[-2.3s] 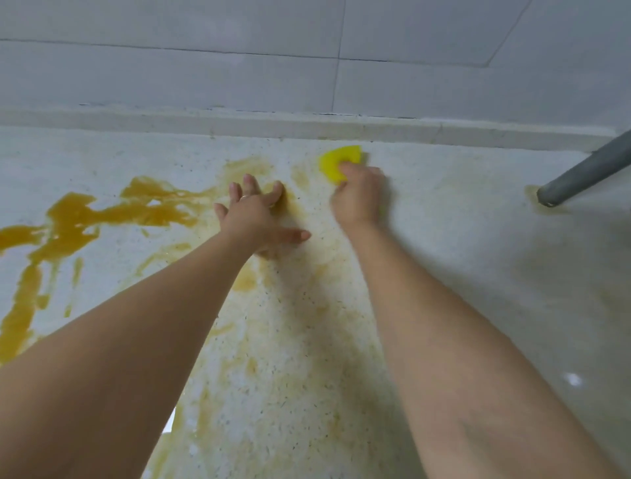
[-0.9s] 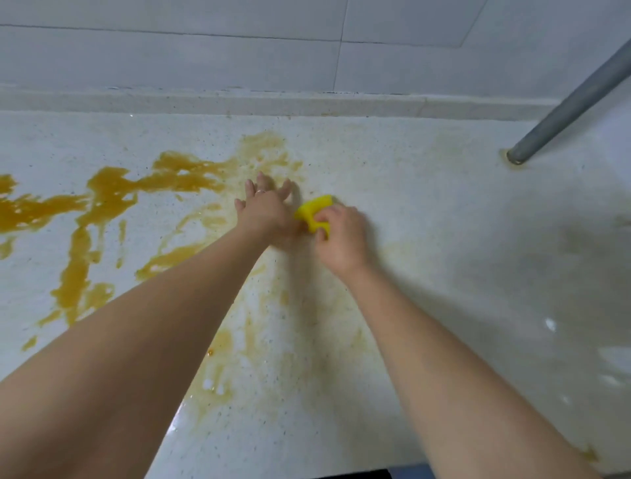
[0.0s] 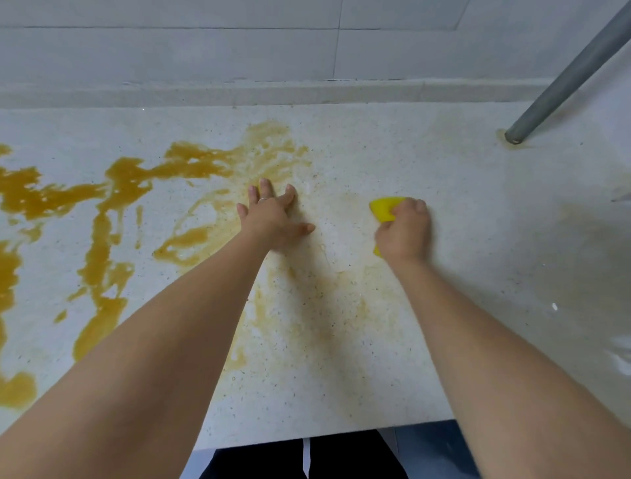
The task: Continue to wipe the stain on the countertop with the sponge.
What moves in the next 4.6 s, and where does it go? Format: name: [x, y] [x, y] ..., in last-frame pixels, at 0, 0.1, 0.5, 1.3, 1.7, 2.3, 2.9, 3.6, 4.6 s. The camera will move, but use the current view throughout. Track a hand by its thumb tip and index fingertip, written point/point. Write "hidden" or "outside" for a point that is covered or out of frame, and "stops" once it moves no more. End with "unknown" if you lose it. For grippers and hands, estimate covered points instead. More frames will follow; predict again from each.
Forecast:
yellow sponge: [388, 211] [326, 225] [318, 238] [368, 293] [396, 298] [356, 332] [403, 355] [375, 360] [248, 321]
left hand: [311, 223]/[289, 181] [309, 223]/[290, 181] [309, 222]/[290, 182] [324, 290]/[299, 241] [325, 288]/[301, 241] [325, 287]/[299, 242] [328, 346]/[301, 289] [326, 359]/[302, 298] [146, 329]/[133, 285]
right hand: [394, 222]/[401, 208] [335, 235]/[336, 220] [321, 253]/[320, 238] [382, 309]/[379, 293] [405, 312]/[404, 295] [371, 349]/[367, 334] [407, 377]/[408, 355] [381, 376]/[378, 357] [256, 345]/[267, 319]

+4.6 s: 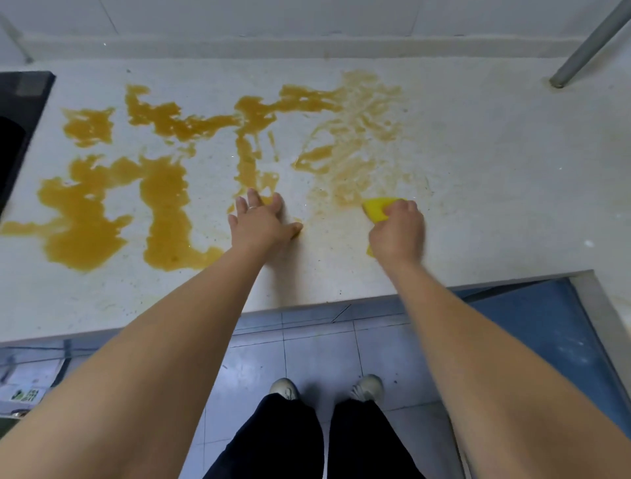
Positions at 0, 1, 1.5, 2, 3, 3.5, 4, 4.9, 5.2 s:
yellow sponge: [381, 210] [403, 183] [356, 165] [357, 170] [368, 172] [377, 151] [376, 138] [355, 136] [385, 127]
left hand: [297, 220]/[276, 191] [321, 196]/[292, 161] [329, 190]/[303, 157] [330, 190]/[304, 156] [331, 189]/[302, 156] [333, 186]/[304, 154] [349, 166]/[313, 130] stops
right hand: [393, 225]/[393, 210] [413, 197]/[410, 184] [366, 177]/[359, 166] [373, 179]/[364, 169] [385, 183]/[371, 165] [387, 168]/[375, 154] [394, 149]/[378, 135] [364, 142]/[358, 133] [390, 141]/[385, 130]

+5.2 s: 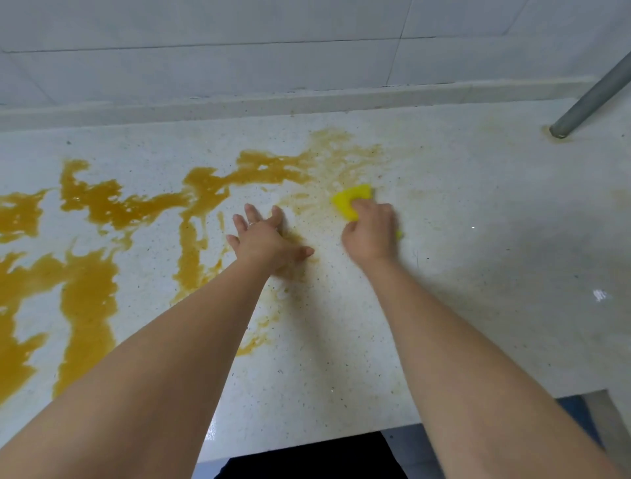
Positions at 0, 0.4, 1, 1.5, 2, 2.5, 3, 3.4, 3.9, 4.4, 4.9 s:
yellow sponge: [353, 202] [329, 204] [374, 158] [307, 182] [359, 140] [327, 157] [345, 119] [332, 116] [295, 154] [352, 124] [262, 144]
left hand: [310, 247]/[274, 201] [317, 226]/[283, 180] [317, 221]/[275, 173] [317, 221]/[276, 172] [324, 198]/[276, 150] [321, 197]/[277, 151] [292, 191]/[245, 151] stops
right hand: [359, 220]/[354, 204] [348, 217]/[334, 205] [390, 172]/[379, 165] [326, 193]/[308, 181] [368, 155]/[358, 141] [345, 164]/[330, 155] [353, 134]/[348, 125] [344, 130]/[338, 123] [309, 166]/[294, 153] [357, 138]/[356, 123] [280, 155]/[262, 144]

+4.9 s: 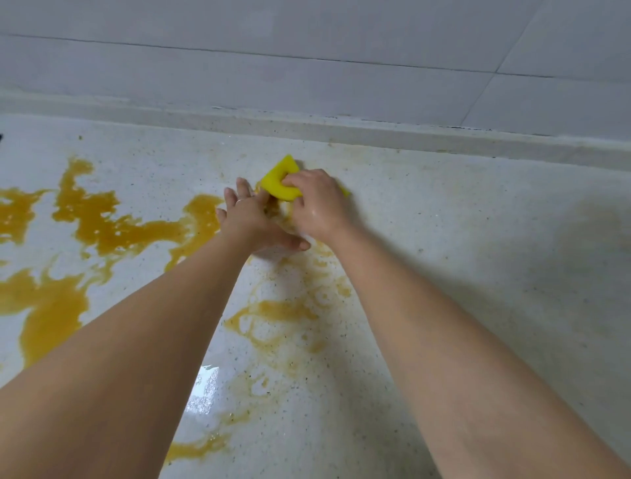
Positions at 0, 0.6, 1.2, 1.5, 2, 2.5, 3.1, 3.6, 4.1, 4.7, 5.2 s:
yellow sponge: [282, 180] [327, 186] [326, 198] [330, 211] [302, 239] [293, 283] [264, 318] [320, 353] [293, 286] [288, 265] [314, 199]
left hand: [306, 244]/[263, 180] [297, 251]/[258, 181] [263, 266]/[240, 190] [262, 264]/[238, 188] [263, 263]/[239, 188] [249, 322]/[224, 242] [250, 324]/[224, 247] [249, 325]/[223, 250] [255, 265]/[228, 209] [260, 253]/[237, 203] [268, 218]/[251, 173]
right hand: [301, 197]/[283, 178] [331, 213]/[329, 185] [340, 223]/[335, 215] [340, 236]/[335, 215] [309, 262]/[306, 240] [311, 311]/[299, 289] [276, 339]/[270, 315] [348, 326]/[357, 294] [294, 316]/[299, 271] [299, 282]/[297, 263] [324, 219]/[325, 207]

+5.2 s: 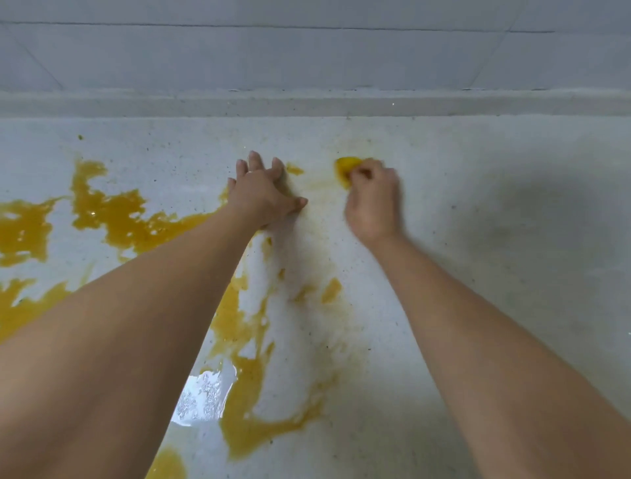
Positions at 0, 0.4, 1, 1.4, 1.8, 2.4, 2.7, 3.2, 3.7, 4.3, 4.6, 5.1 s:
yellow sponge: [349, 171] [306, 159] [309, 141] [286, 197] [287, 245] [326, 265] [364, 294] [285, 353] [361, 354] [223, 455] [266, 440] [280, 448]
left hand: [303, 197]/[275, 155] [302, 197]/[275, 156] [301, 198]/[276, 158] [268, 202]/[246, 161] [263, 242]/[238, 201] [261, 262]/[235, 216] [272, 318]/[245, 265] [274, 320]/[248, 266] [261, 338]/[231, 283] [223, 403]/[189, 343] stops
right hand: [363, 188]/[358, 178] [317, 174]/[311, 167] [326, 160]/[314, 144] [306, 217]/[291, 213] [307, 264]/[294, 256] [335, 287]/[327, 267] [383, 314]/[376, 290] [302, 375]/[294, 360] [379, 376]/[370, 347] outside/[238, 455] [279, 474]/[275, 438] outside/[297, 437]

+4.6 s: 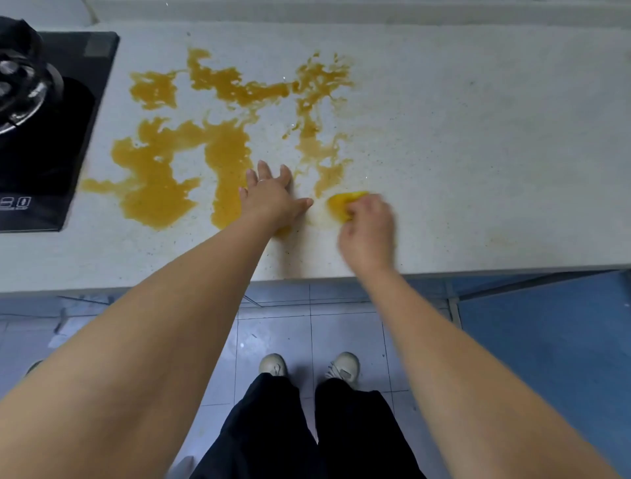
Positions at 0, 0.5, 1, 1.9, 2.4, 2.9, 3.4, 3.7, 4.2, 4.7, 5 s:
yellow sponge: [345, 206] [353, 217] [353, 185] [322, 173] [339, 149] [301, 141] [345, 124] [348, 113] [291, 115] [320, 100] [339, 86]
left hand: [309, 196]/[282, 162] [309, 196]/[283, 160] [282, 179]/[264, 148] [271, 184]/[258, 150] [273, 144]/[257, 121] [274, 147]/[259, 122] [274, 146]/[259, 122] [283, 129]/[265, 103] [285, 129]/[265, 101] [282, 127]/[264, 102] [286, 108]/[262, 76]
right hand: [356, 222]/[349, 213] [372, 231]/[364, 213] [363, 201]/[357, 188] [336, 186]/[331, 170] [345, 168]/[340, 156] [317, 151]/[309, 142] [353, 138]/[350, 129] [359, 124]/[355, 117] [303, 125]/[294, 117] [332, 107]/[325, 97] [350, 95]/[345, 89]

